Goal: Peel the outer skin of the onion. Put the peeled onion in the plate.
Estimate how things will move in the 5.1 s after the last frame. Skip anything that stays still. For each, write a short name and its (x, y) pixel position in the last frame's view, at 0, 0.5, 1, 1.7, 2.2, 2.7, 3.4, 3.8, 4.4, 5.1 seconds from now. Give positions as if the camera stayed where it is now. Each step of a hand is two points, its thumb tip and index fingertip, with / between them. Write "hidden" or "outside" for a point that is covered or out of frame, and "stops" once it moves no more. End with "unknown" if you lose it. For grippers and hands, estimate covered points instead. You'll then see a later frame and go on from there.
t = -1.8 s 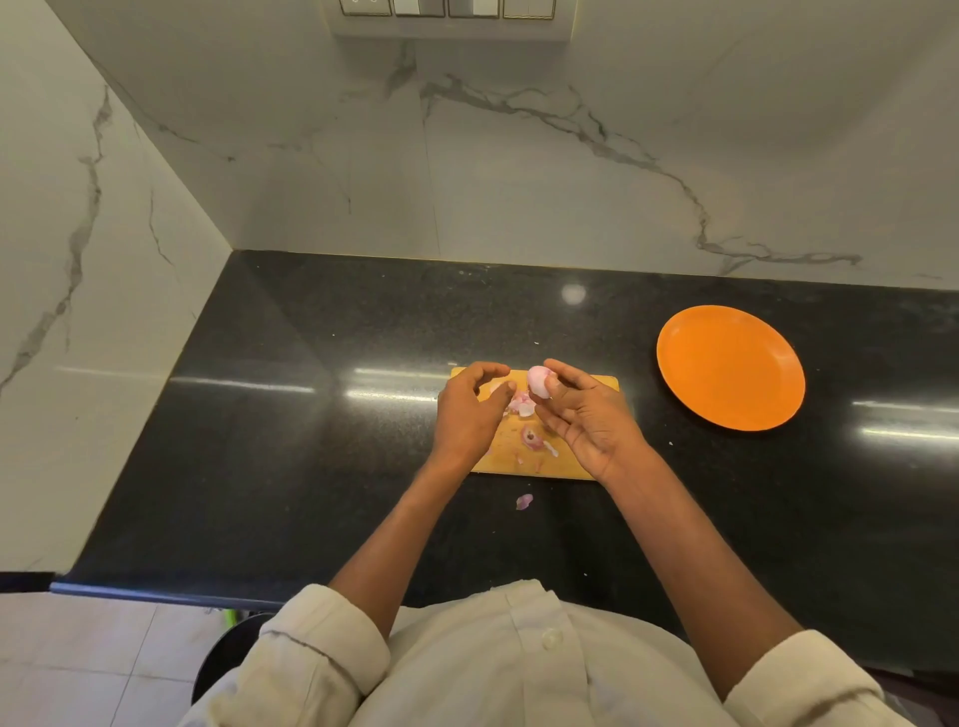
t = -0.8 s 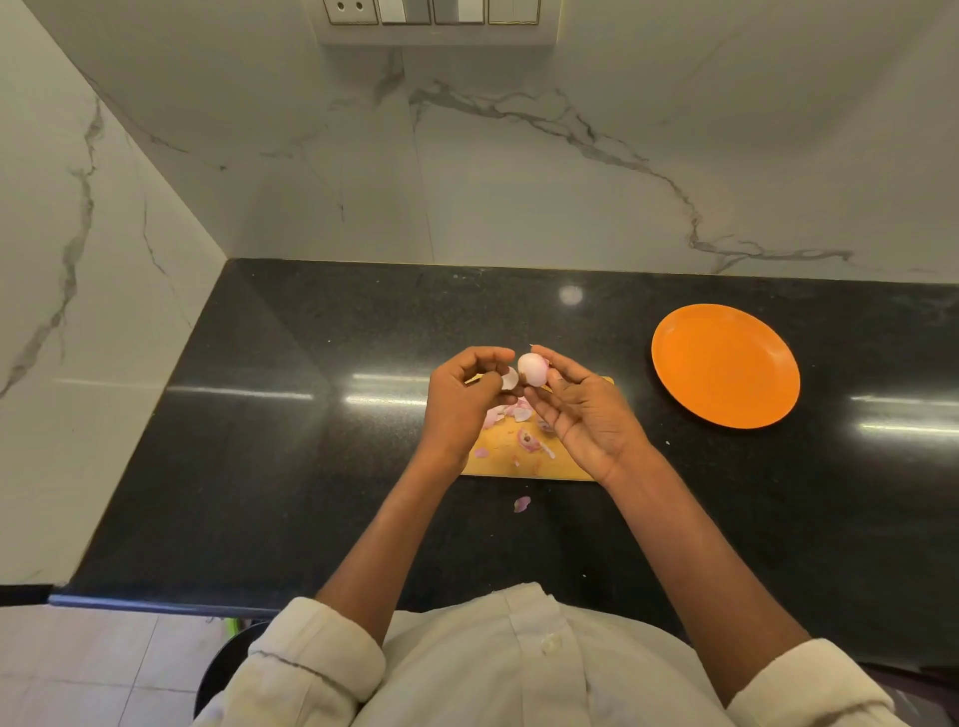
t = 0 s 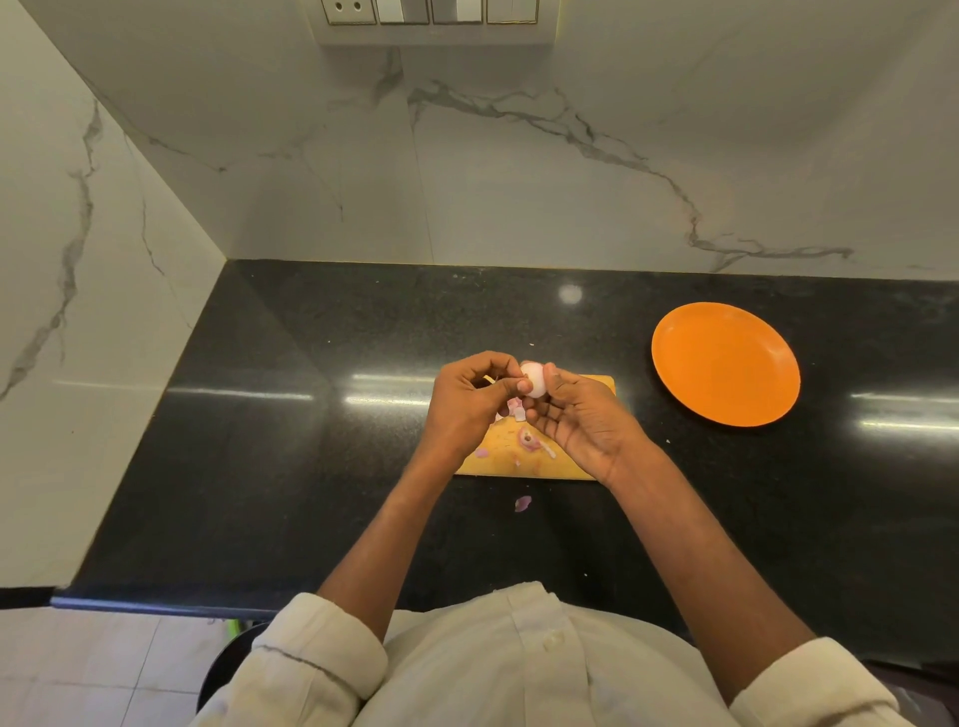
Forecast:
small pale pink-white onion: (532, 379) (534, 377) (532, 367) (533, 369) (542, 370) (548, 376) (573, 395) (610, 416) (717, 374) (727, 377)
left hand: (520, 385)/(520, 381) (515, 376)/(520, 371) (514, 369)/(517, 367) (508, 367)/(523, 366) (513, 368)/(517, 368) (529, 380)/(533, 374) (496, 398)/(517, 384) (514, 406)/(529, 395) (648, 428)/(670, 392) (570, 392)/(557, 379)
right hand: (546, 373)/(528, 373) (535, 384)/(534, 361) (536, 376)/(535, 347) (540, 374)/(533, 351) (553, 371)/(538, 355) (558, 359)/(540, 374) (582, 396)/(583, 376) (617, 414)/(628, 398) (711, 373)/(730, 356) (738, 378)/(733, 372)

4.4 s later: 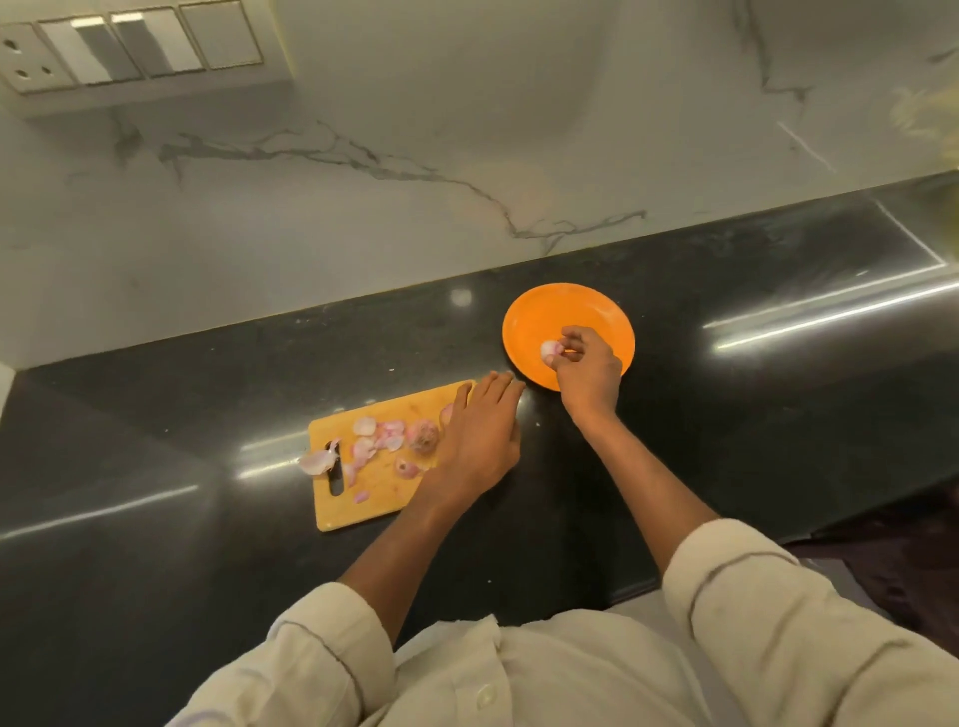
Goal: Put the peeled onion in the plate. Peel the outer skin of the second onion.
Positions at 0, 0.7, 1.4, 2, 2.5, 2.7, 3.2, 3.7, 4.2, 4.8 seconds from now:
small pale pink-white onion: (553, 352) (556, 354) (533, 365) stops
small purple-pink onion: (424, 438) (423, 435) (392, 422) (391, 410) (402, 400) (394, 394) (395, 397) (392, 402) (384, 395) (386, 404)
left hand: (510, 420)/(520, 380) (424, 410)/(413, 399) (404, 444)/(382, 415) (369, 412)/(378, 401) (375, 406)/(377, 404) (370, 400)/(374, 405) (375, 400)/(373, 390) (372, 403)/(382, 386) (364, 403)/(371, 384) (361, 410)/(362, 397)
right hand: (552, 352)/(564, 331) (570, 351)/(568, 346) (407, 412)/(395, 408) (379, 420)/(381, 394) (392, 418)/(391, 382) (390, 414)/(386, 379) (389, 409)/(387, 378) (401, 396)/(392, 386) (409, 399)/(395, 392) (389, 407)/(375, 384)

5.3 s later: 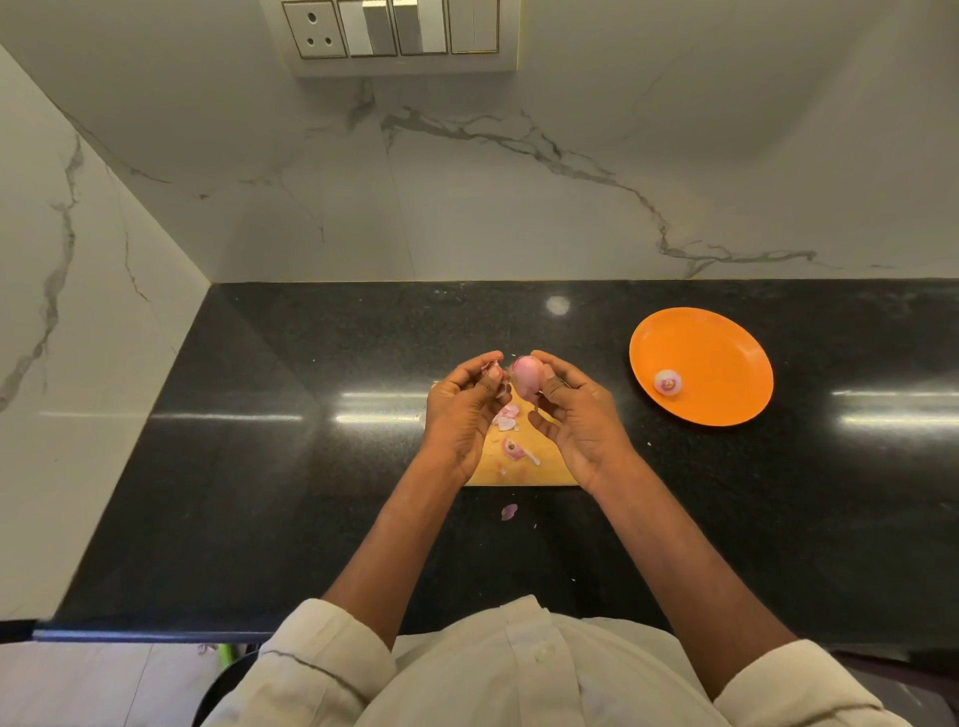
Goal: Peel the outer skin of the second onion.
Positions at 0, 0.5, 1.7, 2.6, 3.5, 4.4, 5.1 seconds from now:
small purple-pink onion: (526, 376) (541, 377) (528, 378) (539, 382) (550, 381) (542, 362) (536, 362)
left hand: (498, 374)/(500, 361) (512, 399)/(516, 392) (495, 384)/(495, 374) (530, 378)/(524, 373) (547, 377)/(535, 379) (528, 363)/(522, 346) (518, 360)/(515, 348)
right hand: (537, 373)/(532, 358) (555, 375)/(543, 361) (539, 385)/(529, 359) (534, 389)/(536, 359) (554, 384)/(546, 354) (548, 369)/(545, 341) (543, 369)/(542, 343)

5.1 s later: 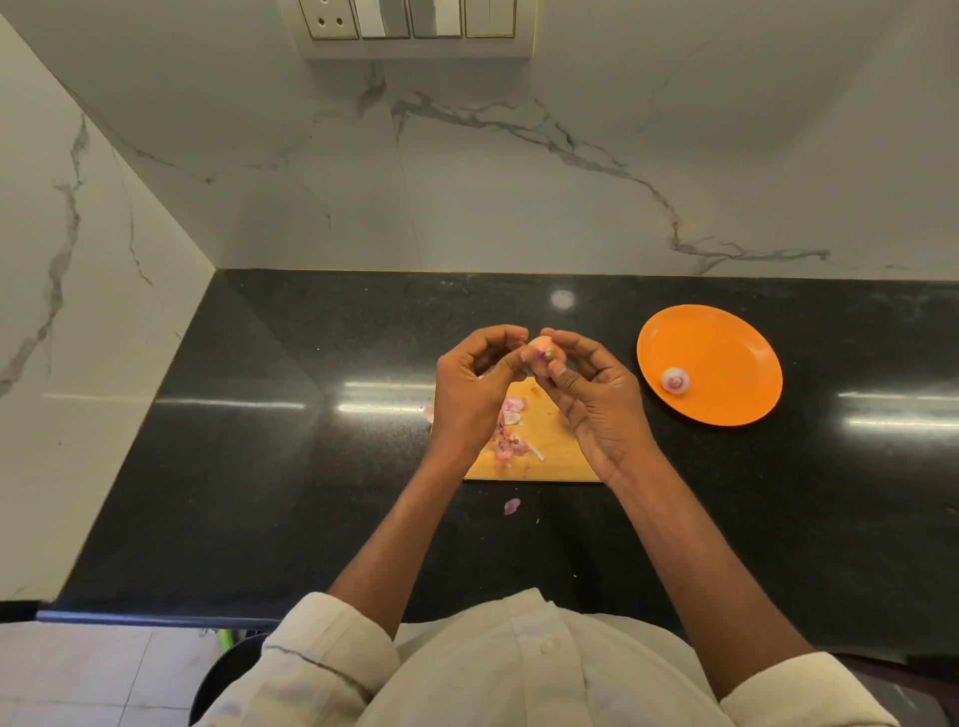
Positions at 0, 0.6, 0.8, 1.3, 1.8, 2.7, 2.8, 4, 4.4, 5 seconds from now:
left hand: (526, 355)/(523, 343) (496, 351)/(507, 349) (498, 347)/(501, 340) (519, 353)/(518, 345) (521, 359)/(523, 346) (526, 369)/(524, 362) (529, 368)/(525, 361) (515, 353)/(514, 344) (515, 359)/(512, 349) (521, 366)/(523, 358)
right hand: (552, 364)/(551, 338) (542, 368)/(542, 341) (547, 365)/(550, 337) (541, 368)/(541, 337) (554, 360)/(543, 347) (552, 360)/(539, 346) (552, 359)/(540, 344) (555, 358)/(548, 337) (548, 359)/(545, 336) (532, 373)/(541, 344)

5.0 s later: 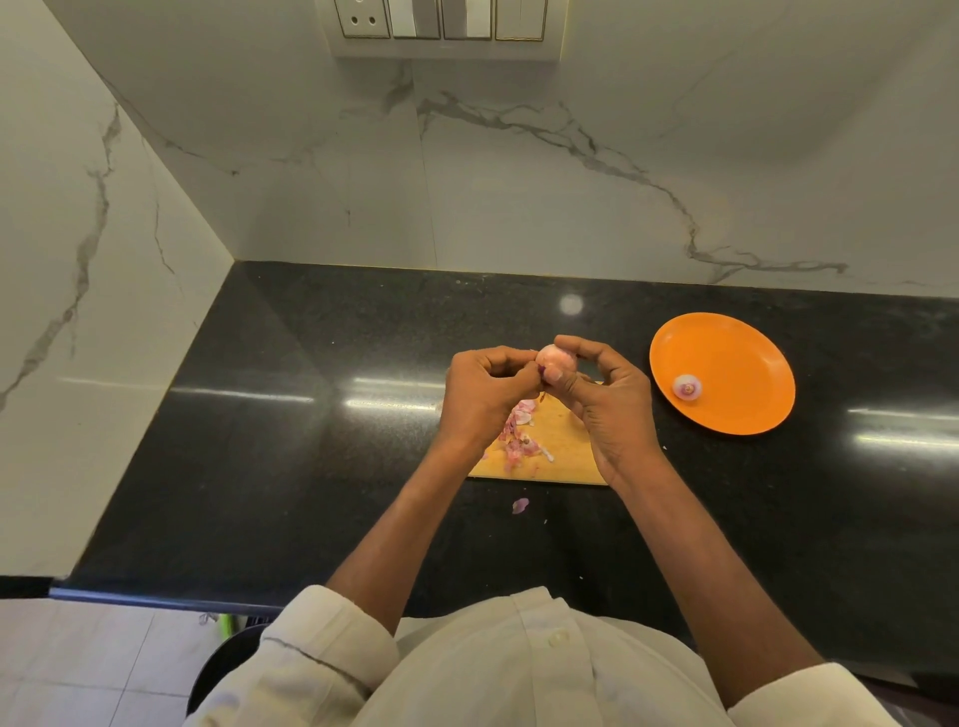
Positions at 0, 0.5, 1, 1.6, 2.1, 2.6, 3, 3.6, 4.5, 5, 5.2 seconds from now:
small purple-pink onion: (556, 364) (559, 354) (558, 365) (548, 367) (552, 360) (550, 361) (544, 357) (551, 364) (556, 376) (545, 377) (540, 376)
left hand: (537, 365)/(539, 358) (548, 362)/(542, 342) (546, 368)/(536, 363) (543, 365)/(528, 365) (537, 355)/(540, 339) (530, 349)/(526, 344) (516, 347)/(513, 349) (504, 354)/(506, 353) (543, 371)/(538, 374) (530, 369)/(523, 367) (524, 360)/(522, 360)
right hand: (549, 372)/(558, 344) (573, 358)/(568, 336) (567, 367)/(564, 345) (557, 369)/(556, 350) (563, 363)/(561, 342) (562, 364)/(560, 342) (558, 356)/(552, 339) (565, 357)/(559, 341) (564, 365)/(554, 350) (551, 370)/(543, 354) (551, 372)/(544, 354)

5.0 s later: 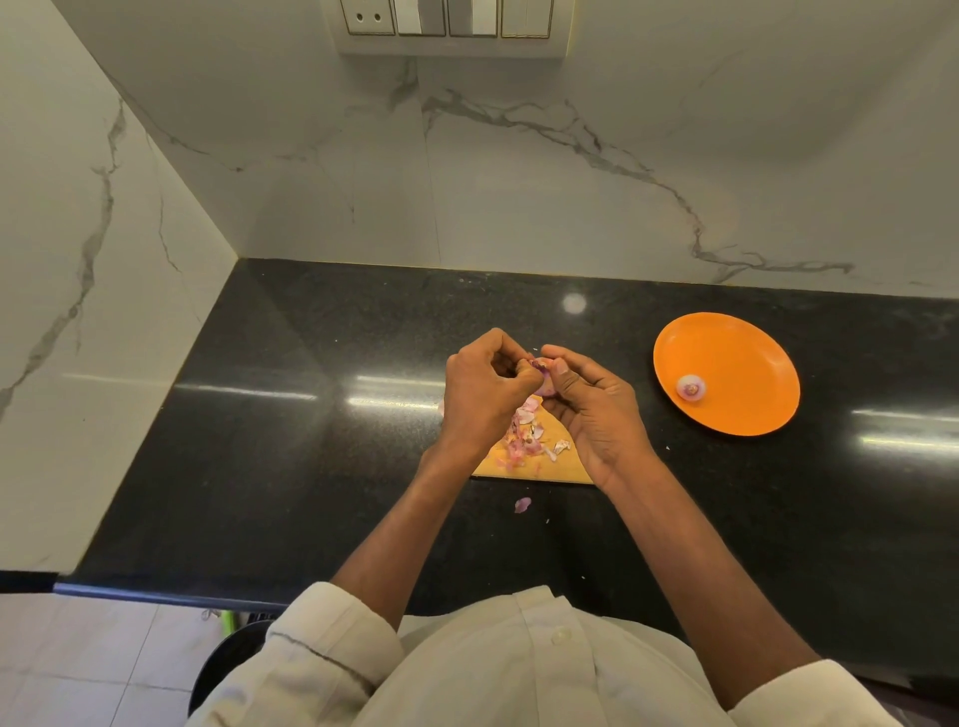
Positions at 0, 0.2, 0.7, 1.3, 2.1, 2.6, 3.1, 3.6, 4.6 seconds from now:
left hand: (534, 368)/(527, 366) (528, 359)/(525, 359) (522, 356)/(530, 353) (502, 351)/(502, 346) (550, 368)/(546, 352) (551, 359)/(536, 363) (541, 367)/(541, 354) (543, 360)/(529, 362) (519, 350)/(522, 350)
right hand: (554, 369)/(547, 353) (554, 371)/(548, 353) (550, 372)/(546, 348) (557, 370)/(550, 346) (565, 364)/(564, 351) (560, 361)/(560, 350) (571, 350)/(565, 346) (568, 358)/(565, 344) (566, 362)/(563, 344)

